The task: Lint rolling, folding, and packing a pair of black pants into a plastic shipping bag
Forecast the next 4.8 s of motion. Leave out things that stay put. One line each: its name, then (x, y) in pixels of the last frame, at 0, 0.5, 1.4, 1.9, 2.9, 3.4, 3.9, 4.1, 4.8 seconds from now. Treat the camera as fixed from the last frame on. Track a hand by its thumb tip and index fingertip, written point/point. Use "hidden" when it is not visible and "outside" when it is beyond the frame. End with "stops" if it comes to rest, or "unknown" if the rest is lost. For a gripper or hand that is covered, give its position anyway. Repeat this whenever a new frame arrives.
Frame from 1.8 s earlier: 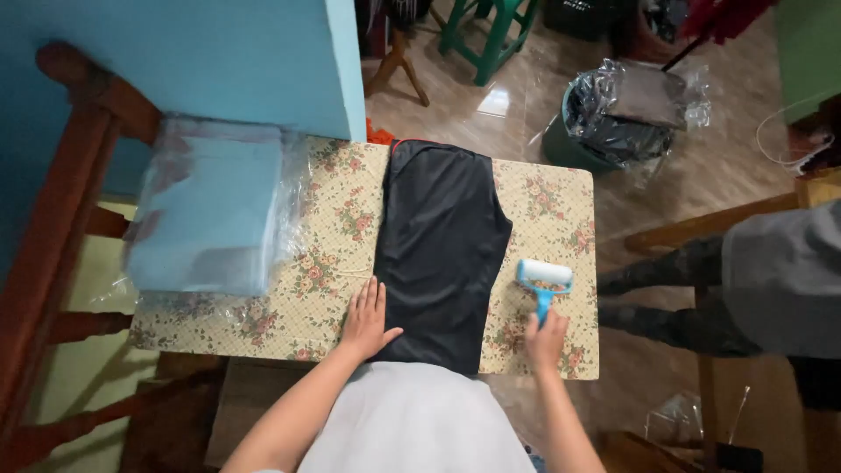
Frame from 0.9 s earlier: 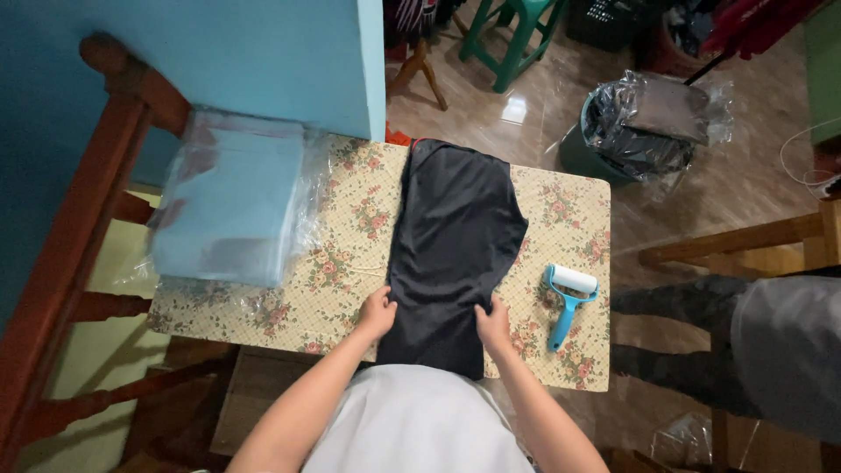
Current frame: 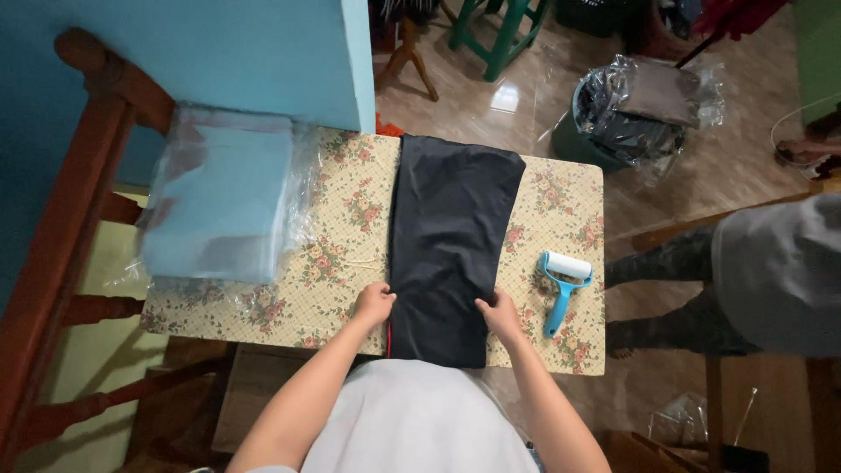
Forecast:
blue lint roller: (565, 285) (565, 285) (520, 268) (482, 195) (433, 215) (426, 186) (504, 285) (563, 277) (563, 281)
left hand: (396, 295)/(390, 289) (396, 308)/(389, 306) (413, 343)/(408, 292) (413, 344)/(407, 293) (413, 343)/(408, 292) (414, 344)/(408, 292) (417, 341)/(410, 290) (410, 327)/(403, 292) (393, 320)/(391, 295)
right hand: (475, 299)/(481, 294) (477, 321)/(481, 320) (506, 306)/(517, 299) (479, 225)/(491, 215) (441, 250)/(449, 230) (429, 217)/(440, 201) (509, 325)/(514, 313) (551, 311)/(569, 301) (471, 319)/(480, 309)

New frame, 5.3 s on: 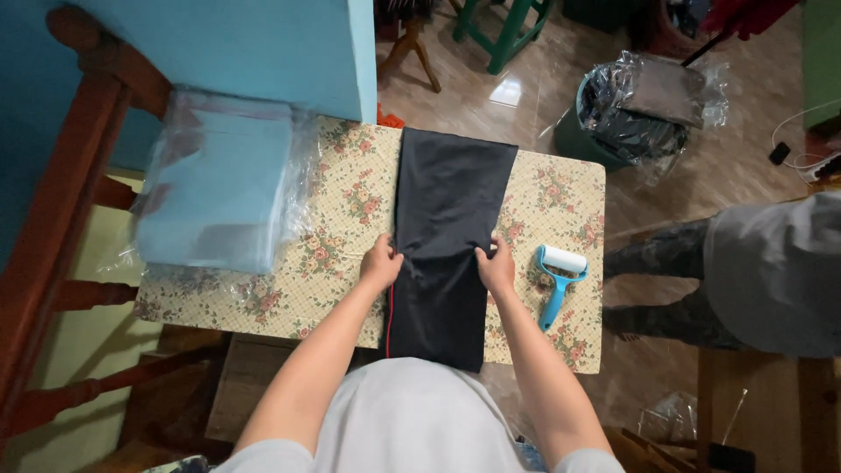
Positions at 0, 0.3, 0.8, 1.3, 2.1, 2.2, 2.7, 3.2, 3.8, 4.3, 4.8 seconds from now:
blue lint roller: (560, 279) (560, 279) (560, 279) (560, 275) (436, 191) (432, 170) (448, 240) (471, 232) (480, 234) (435, 284) (411, 230)
left hand: (401, 256)/(391, 238) (401, 304)/(388, 293) (395, 310)/(388, 308) (394, 317)/(409, 290) (408, 347)/(407, 297) (408, 347)/(406, 298) (413, 340)/(410, 294) (410, 327)/(414, 272) (410, 326)/(412, 271) (404, 335)/(398, 287) (395, 347)/(388, 301)
right hand: (476, 250)/(488, 240) (471, 300)/(483, 294) (463, 338)/(466, 334) (538, 302)/(575, 291) (440, 221)/(451, 204) (435, 197)/(445, 184) (450, 276)/(460, 256) (466, 263)/(480, 248) (471, 265)/(483, 256) (436, 321)/(448, 298) (408, 264)/(420, 245)

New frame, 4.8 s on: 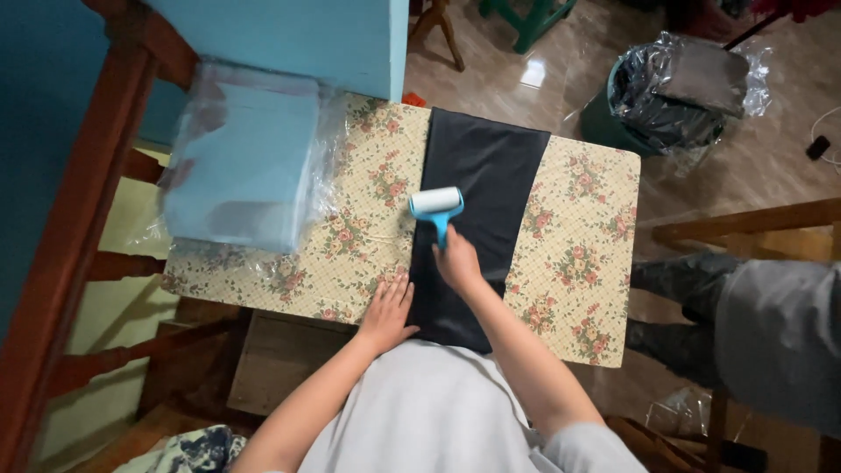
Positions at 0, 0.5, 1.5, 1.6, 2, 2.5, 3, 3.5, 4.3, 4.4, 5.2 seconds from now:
black pants: (470, 227) (470, 227) (469, 226) (470, 219) (471, 204) stops
blue lint roller: (438, 213) (524, 266) (568, 267) (568, 267) (568, 267) (568, 267) (568, 267) (488, 247) (502, 278) (499, 284) (468, 286)
left hand: (417, 331)/(412, 284) (420, 329)/(414, 283) (420, 277)/(414, 242) (426, 254)/(420, 224) (423, 264)/(419, 239) (433, 263)/(432, 264) (435, 300)/(439, 270) (438, 289)/(440, 274) (429, 300)/(435, 274) (430, 301)/(435, 275) (419, 300)/(426, 283)
right hand: (433, 247)/(445, 228) (519, 305)/(528, 291) (488, 265)/(492, 260) (496, 242)/(500, 240) (488, 255)/(496, 250) (490, 264)/(496, 263) (543, 297)/(584, 286) (490, 287)/(503, 268) (506, 322)/(515, 306) (501, 331)/(511, 314) (481, 328)/(485, 310)

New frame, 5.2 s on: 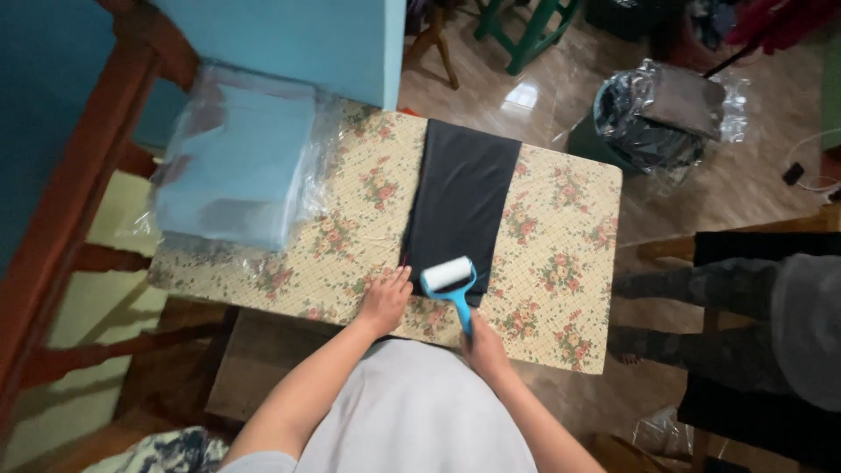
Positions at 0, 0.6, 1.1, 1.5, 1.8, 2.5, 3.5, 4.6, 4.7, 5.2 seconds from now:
black pants: (460, 210) (460, 210) (460, 205) (460, 206) (461, 212) (461, 231) (458, 243) (455, 241) (455, 236) (454, 220)
blue lint roller: (452, 289) (552, 267) stops
left hand: (403, 301)/(411, 284) (414, 280)/(417, 271) (410, 283)/(414, 278) (417, 281)/(415, 276) (413, 307)/(418, 299) (397, 314)/(431, 291) (429, 322)/(438, 314) (416, 342)/(423, 332) (414, 345)/(422, 328) (403, 255)/(399, 254)
right hand: (463, 331)/(468, 313) (539, 306)/(560, 298) (456, 296)/(453, 266) (455, 290)/(455, 271) (462, 304)/(463, 302) (469, 347)/(466, 337) (484, 306)/(477, 296) (453, 361)/(458, 331) (457, 361)/(464, 332) (476, 254)/(500, 249)

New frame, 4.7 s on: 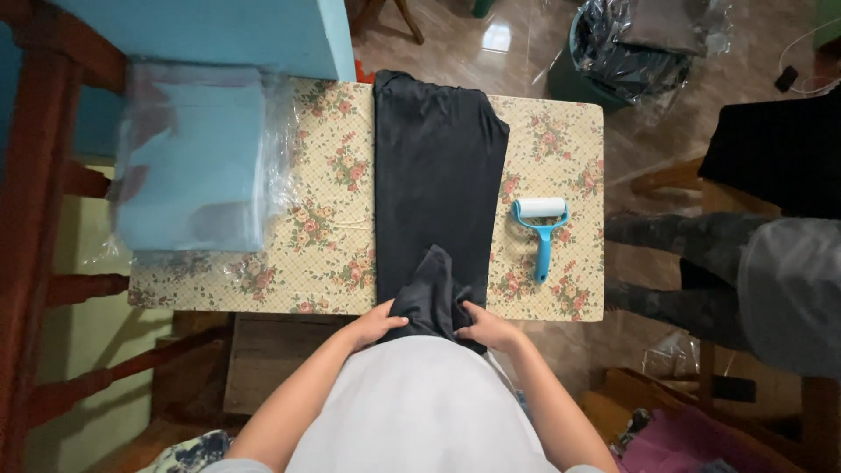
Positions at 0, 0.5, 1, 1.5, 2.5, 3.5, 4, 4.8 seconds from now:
black pants: (436, 208) (435, 190) (434, 190) (436, 188) (431, 209) (432, 203) stops
left hand: (411, 324)/(417, 305) (387, 235)/(384, 233) (405, 232)/(389, 218) (402, 252)/(393, 240) (385, 266)/(369, 268) (406, 218)/(387, 201) (397, 218)/(385, 213) (409, 198)/(403, 203)
right hand: (456, 334)/(461, 303) (461, 223)/(486, 213) (471, 247)/(475, 239) (468, 252)/(485, 235) (461, 314)/(463, 303) (471, 292)/(473, 277) (472, 279)/(480, 260) (467, 273)/(473, 270)

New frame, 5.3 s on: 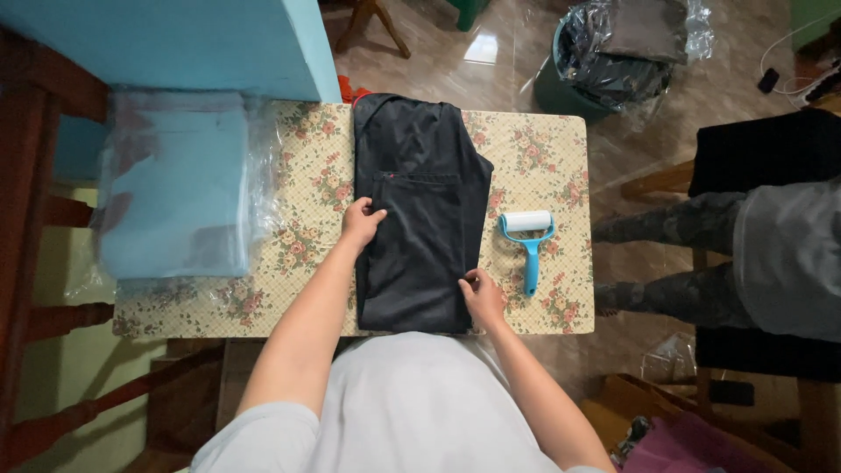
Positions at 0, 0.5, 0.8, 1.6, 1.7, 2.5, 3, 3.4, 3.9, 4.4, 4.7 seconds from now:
blue lint roller: (528, 242) (528, 242) (528, 242) (528, 242) (528, 242) (528, 242) (525, 233) (439, 256) (442, 231) (441, 277) (444, 201)
left hand: (388, 212)/(378, 202) (410, 272)/(410, 253) (411, 313)/(406, 272) (393, 261)/(378, 225) (398, 265)/(393, 223) (396, 268)/(381, 229) (415, 300)/(406, 264) (418, 339)/(433, 318) (412, 326)/(419, 292) (398, 327)/(394, 279) (398, 327)/(391, 280)
right hand: (461, 281)/(466, 278) (447, 281)/(452, 267) (402, 316)/(397, 283) (422, 281)/(435, 251) (409, 274)/(418, 243) (454, 257)/(468, 228) (522, 269)/(534, 251) (440, 292)/(452, 270) (441, 265)/(453, 248) (444, 312)/(454, 290) (442, 234)/(455, 221)

